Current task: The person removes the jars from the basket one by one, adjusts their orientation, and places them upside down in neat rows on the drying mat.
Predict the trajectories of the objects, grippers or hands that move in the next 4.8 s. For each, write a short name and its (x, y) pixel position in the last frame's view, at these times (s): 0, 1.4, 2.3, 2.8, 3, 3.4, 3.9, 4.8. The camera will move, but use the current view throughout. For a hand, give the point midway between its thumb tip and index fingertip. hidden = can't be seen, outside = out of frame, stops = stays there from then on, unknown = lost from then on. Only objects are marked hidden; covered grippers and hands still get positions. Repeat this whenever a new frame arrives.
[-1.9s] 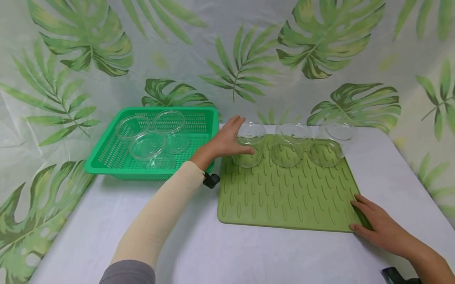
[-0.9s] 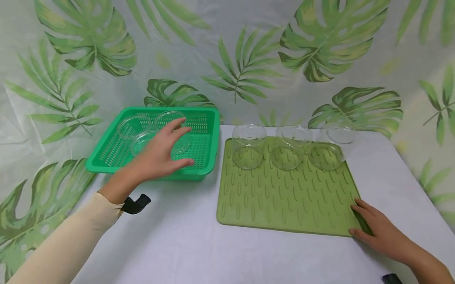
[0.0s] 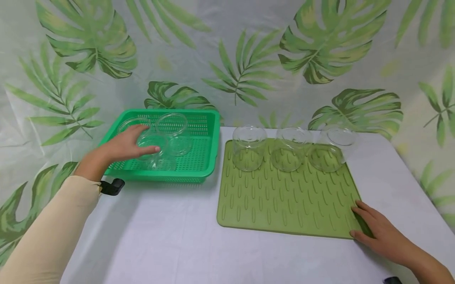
clear plastic jar: (156, 153) (162, 152) (153, 140) (176, 151) (183, 154) (189, 157) (190, 162) (196, 164)
left hand: (159, 139) (166, 145) (151, 127) (176, 143) (181, 147) (188, 153) (192, 157) (201, 163)

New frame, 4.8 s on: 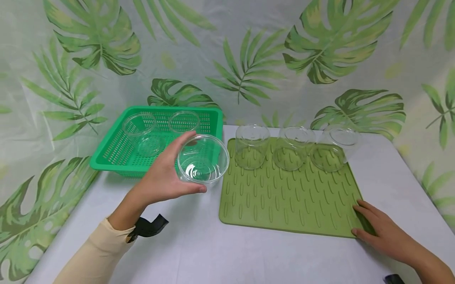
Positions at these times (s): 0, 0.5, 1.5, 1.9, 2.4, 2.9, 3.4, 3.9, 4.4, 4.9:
clear plastic jar: (202, 161) (218, 167) (242, 187) (243, 188) (244, 190) (246, 193) (245, 195) (245, 197) (240, 194) (239, 191)
left hand: (206, 160) (226, 168) (252, 186) (252, 187) (253, 190) (256, 192) (252, 193) (249, 193) (239, 190) (230, 187)
right hand: (354, 216) (352, 206) (282, 193) (259, 195) (252, 193) (252, 193) (253, 197) (254, 198) (260, 195) (266, 192)

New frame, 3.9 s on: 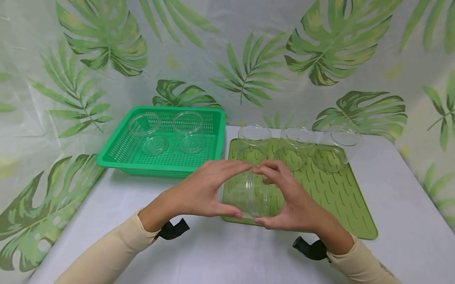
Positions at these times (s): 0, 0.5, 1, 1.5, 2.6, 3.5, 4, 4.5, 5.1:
clear plastic jar: (246, 193) (241, 190) (241, 188) (243, 185) (248, 183) (249, 184) (248, 183) (242, 181) (241, 179)
left hand: (250, 190) (240, 187) (232, 184) (233, 184) (233, 178) (243, 180) (243, 178) (238, 174) (238, 174)
right hand: (255, 195) (261, 192) (267, 189) (272, 186) (273, 189) (268, 193) (270, 193) (311, 199) (353, 217)

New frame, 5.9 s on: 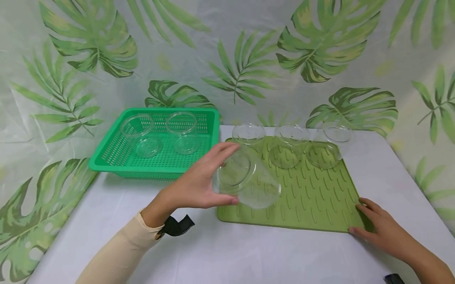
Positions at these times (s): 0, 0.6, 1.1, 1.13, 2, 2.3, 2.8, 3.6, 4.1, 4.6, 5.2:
clear plastic jar: (246, 177) (279, 176) (298, 173) (300, 173) (333, 178) (339, 179) (345, 182) stops
left hand: (244, 173) (279, 176) (300, 170) (301, 169) (333, 173) (342, 174) (348, 175) (349, 175) (342, 177) (281, 172) (215, 150)

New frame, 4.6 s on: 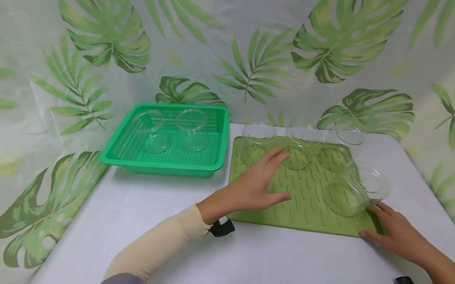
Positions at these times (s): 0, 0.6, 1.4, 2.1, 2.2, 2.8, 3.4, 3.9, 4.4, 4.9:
left hand: (293, 173) (226, 148) (191, 116) stops

